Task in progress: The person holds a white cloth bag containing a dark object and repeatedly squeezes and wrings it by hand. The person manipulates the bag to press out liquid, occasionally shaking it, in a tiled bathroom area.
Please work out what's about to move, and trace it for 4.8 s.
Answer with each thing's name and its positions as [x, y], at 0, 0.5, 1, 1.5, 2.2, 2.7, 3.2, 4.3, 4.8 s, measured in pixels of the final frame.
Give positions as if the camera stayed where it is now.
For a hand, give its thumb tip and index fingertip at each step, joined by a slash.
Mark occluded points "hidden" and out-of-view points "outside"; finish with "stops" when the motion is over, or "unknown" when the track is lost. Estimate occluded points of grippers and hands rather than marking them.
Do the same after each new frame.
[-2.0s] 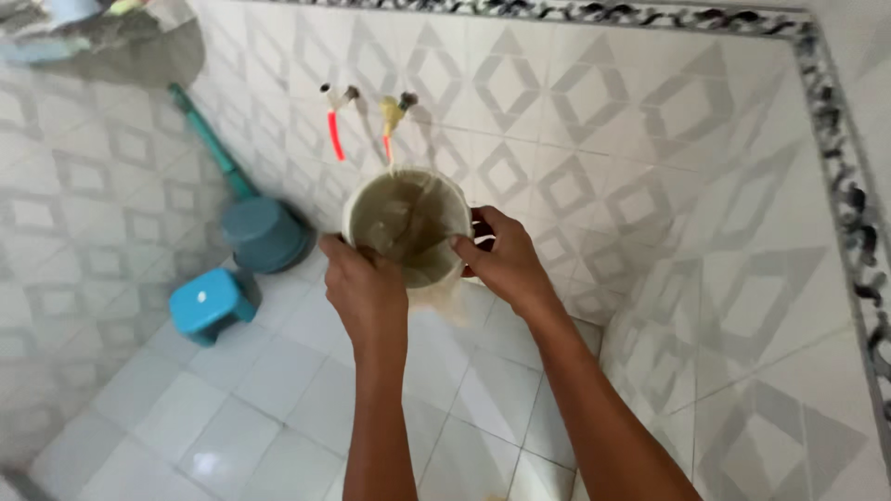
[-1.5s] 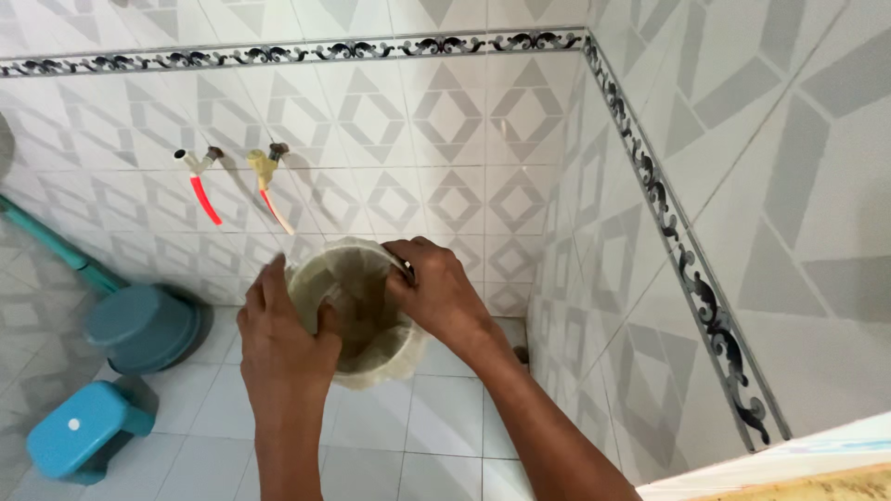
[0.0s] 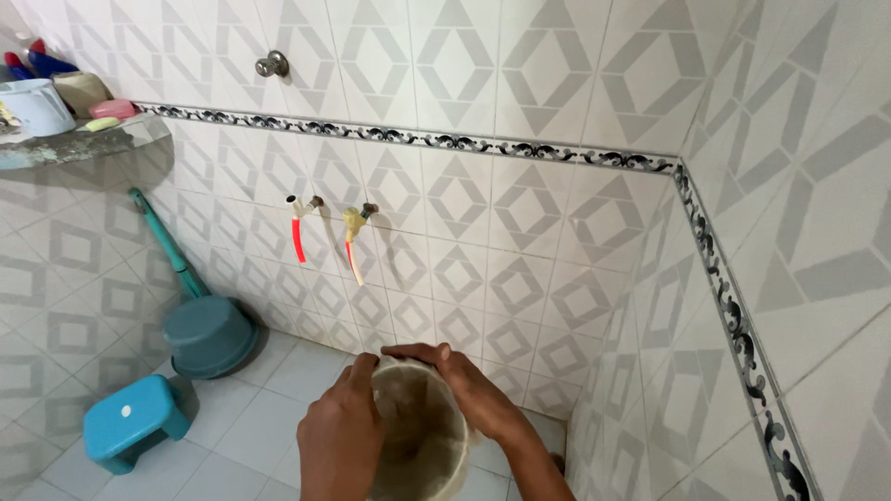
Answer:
round container lined with white cloth bag: [411, 429] [411, 430] [403, 427] [404, 419] [411, 424] [417, 424] [405, 432] [326, 393] [354, 404]
left hand: [368, 401]/[371, 359] [360, 397]/[367, 363] [348, 401]/[347, 370] [355, 400]/[349, 376] [360, 402]/[355, 375] [367, 400]/[362, 396] [353, 406]/[353, 383] [265, 396]/[268, 378] [296, 400]/[293, 371]
right hand: [441, 340]/[388, 355] [459, 322]/[412, 335] [445, 331]/[424, 345] [414, 380]/[413, 353] [426, 368]/[418, 353] [434, 370]/[421, 360] [396, 367]/[386, 361] [441, 319]/[417, 303] [431, 329]/[410, 306]

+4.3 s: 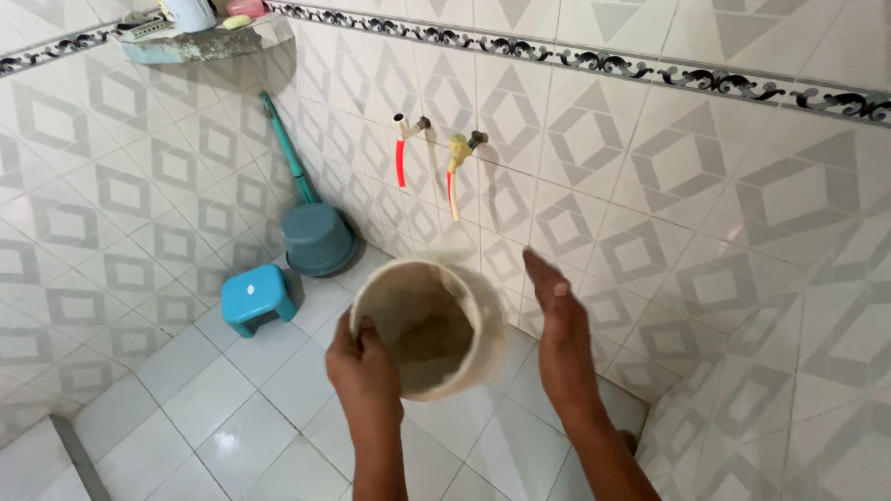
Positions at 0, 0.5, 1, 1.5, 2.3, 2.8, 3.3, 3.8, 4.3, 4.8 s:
round container lined with white cloth bag: [422, 328] [448, 348] [447, 326] [476, 338] [456, 341] [433, 333] [486, 367] [484, 374] [534, 377] [480, 376]
left hand: [365, 317]/[369, 300] [393, 330]/[394, 299] [391, 322]/[389, 299] [439, 320]/[409, 281] [397, 306]/[396, 289] [379, 321]/[375, 294] [449, 346]/[431, 291] [449, 357]/[441, 339] [486, 362]/[482, 336] [436, 360]/[424, 344]
right hand: [566, 283]/[534, 256] [554, 293]/[526, 258] [528, 306]/[536, 289] [523, 323]/[528, 300] [557, 302]/[539, 297] [526, 304]/[517, 302] [522, 343]/[511, 312] [503, 366]/[498, 358] [511, 408]/[514, 386] [506, 357]/[505, 340]

